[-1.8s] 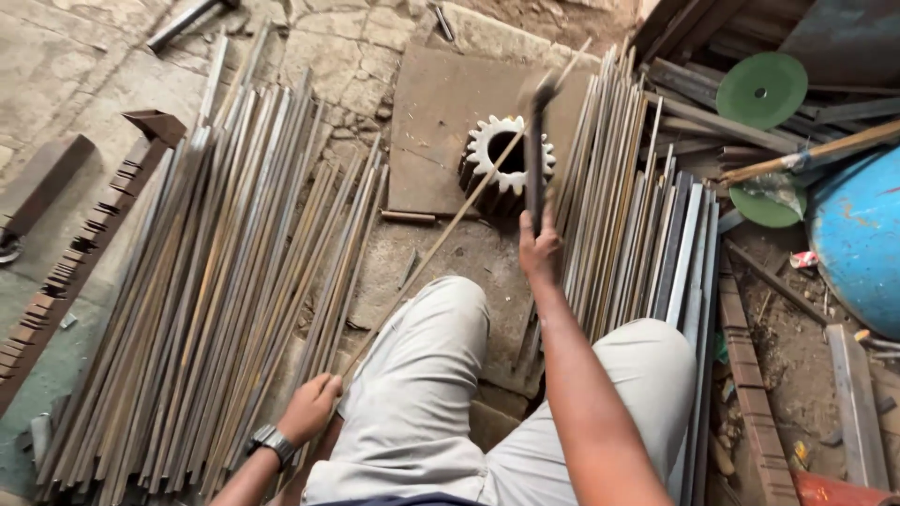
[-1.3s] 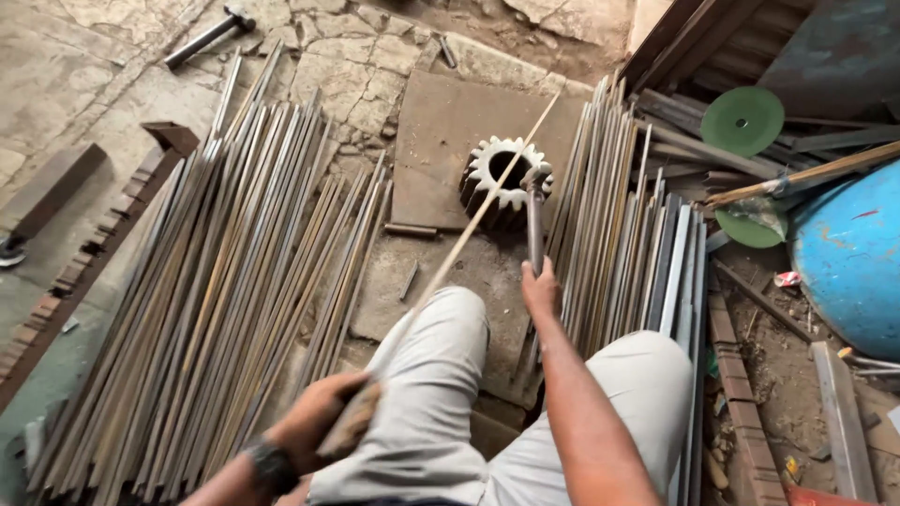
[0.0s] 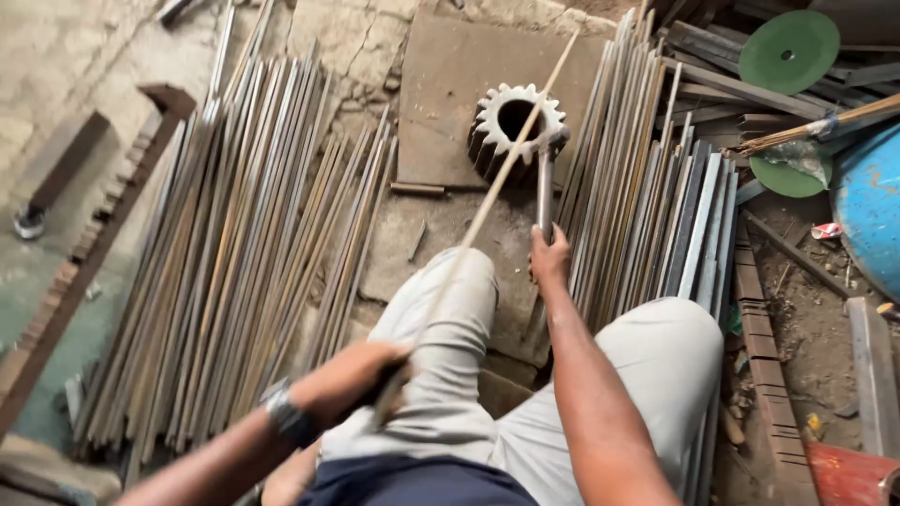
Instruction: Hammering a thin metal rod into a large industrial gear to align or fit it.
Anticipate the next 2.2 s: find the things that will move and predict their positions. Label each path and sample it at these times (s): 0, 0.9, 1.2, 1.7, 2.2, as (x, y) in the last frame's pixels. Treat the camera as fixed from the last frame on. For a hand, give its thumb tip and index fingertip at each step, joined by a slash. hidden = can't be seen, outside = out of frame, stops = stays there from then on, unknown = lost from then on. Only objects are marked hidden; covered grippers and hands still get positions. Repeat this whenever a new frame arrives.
metal-handled hammer: (546, 186) (542, 150) (536, 175) (539, 154) (533, 152)
thin metal rod: (485, 211) (505, 136) (491, 142) (589, 137) (606, 124)
left hand: (401, 352)/(400, 381) (416, 259)/(419, 280) (412, 283)/(415, 297) (568, 186)/(601, 201) (598, 158)/(640, 193)
right hand: (533, 227)/(543, 224) (531, 204)/(540, 209) (524, 220)/(541, 229) (523, 226)/(535, 236) (522, 236)/(532, 243)

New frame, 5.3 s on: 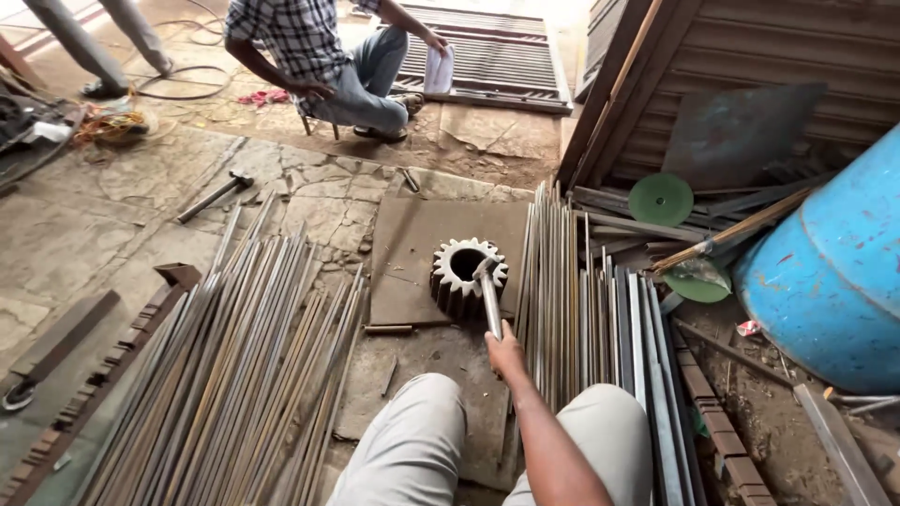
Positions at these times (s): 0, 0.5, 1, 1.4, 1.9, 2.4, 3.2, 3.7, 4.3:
metal-handled hammer: (491, 299) (481, 305) (488, 313) (486, 308) (494, 308) (508, 251) (498, 254) (486, 328) (494, 410)
thin metal rod: hidden (92, 429) (306, 371) (351, 410) (360, 421) (355, 427) (353, 432) (362, 421) (524, 319)
right hand: (488, 334)/(504, 318) (478, 337)/(497, 319) (488, 347)/(506, 328) (488, 344)/(507, 323) (490, 339)/(505, 325) (504, 310)/(527, 287) (497, 316)/(517, 290) (472, 367)/(492, 361) (652, 348)/(682, 311)

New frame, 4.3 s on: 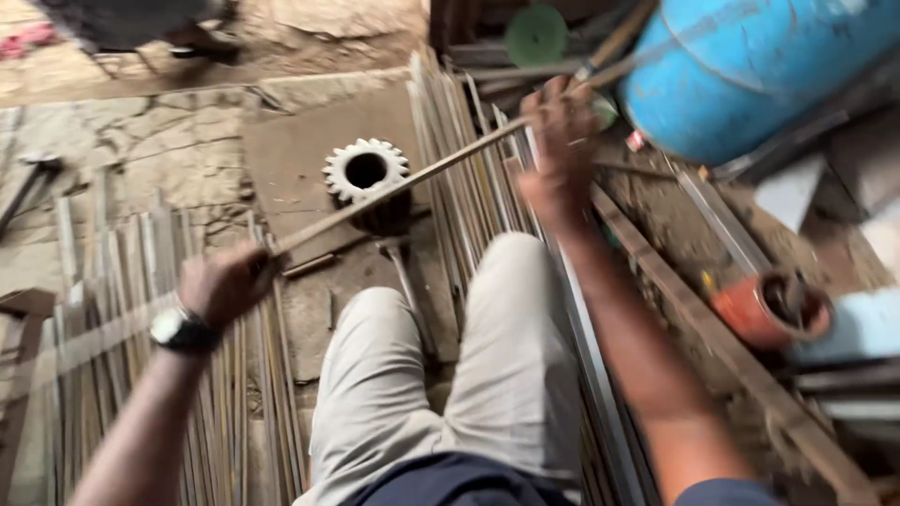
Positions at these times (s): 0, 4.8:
thin metal rod: (387, 193) outside
left hand: (288, 260)/(262, 271) outside
right hand: (522, 160)/(528, 107) (462, 165)/(466, 161)

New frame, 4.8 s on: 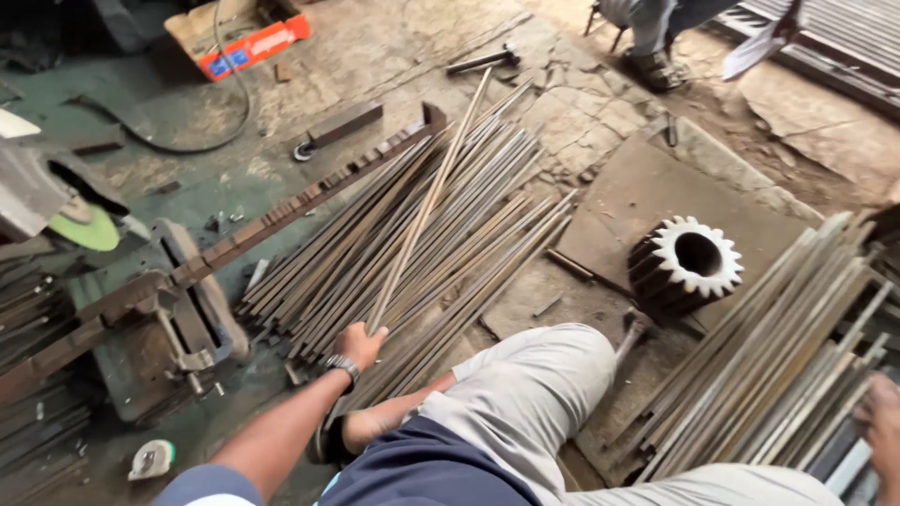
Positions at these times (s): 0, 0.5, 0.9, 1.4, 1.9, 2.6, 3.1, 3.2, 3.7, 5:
metal-handled hammer: (624, 347) (624, 347) (624, 347) (624, 347) (638, 346) (748, 313) hidden hidden hidden (768, 256)
thin metal rod: (426, 208) (475, 208) (477, 213) (480, 221) (502, 214) stops
thin metal rod: hidden hidden hidden hidden (545, 275) (755, 266) outside outside outside (778, 214)
left hand: (388, 330)/(371, 334) (415, 320)/(396, 328) (401, 288)/(385, 295) (402, 299)/(391, 300) (425, 351)/(420, 349) (705, 297)/(705, 308) (896, 257)/outside (897, 256)/outside (877, 267)/outside (674, 279)/(654, 298)
right hand: (870, 385)/(873, 384) (790, 360)/(807, 361) (765, 378)/(787, 379) (631, 376)/(643, 383) (610, 387)/(613, 390) (705, 345)/(696, 355) (754, 312)/(751, 302) (744, 309)/(743, 299) (706, 326)/(714, 321) (727, 311)/(728, 333)

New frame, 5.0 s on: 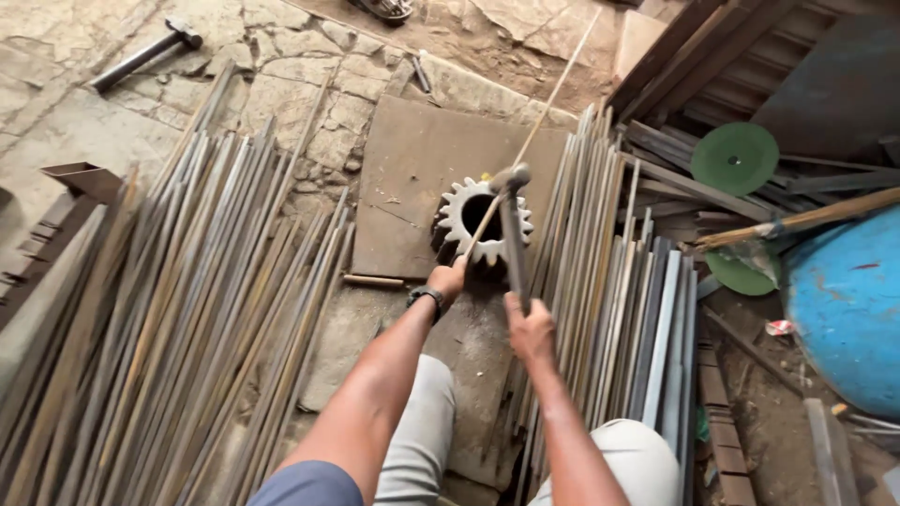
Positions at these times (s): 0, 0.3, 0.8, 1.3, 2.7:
metal-handled hammer: (513, 242) (544, 228) (522, 283) hidden (520, 282)
thin metal rod: (523, 152) (525, 153) (494, 220) (566, 253) (449, 239)
left hand: (464, 254)/(457, 277) (456, 274)/(447, 297) (433, 333)/(433, 355) (550, 269)/(584, 306) (324, 396)/(323, 405)
right hand: (509, 292)/(520, 309) (518, 298)/(528, 310) (511, 330)/(524, 345) (546, 287)/(564, 292) (514, 317)/(515, 339)

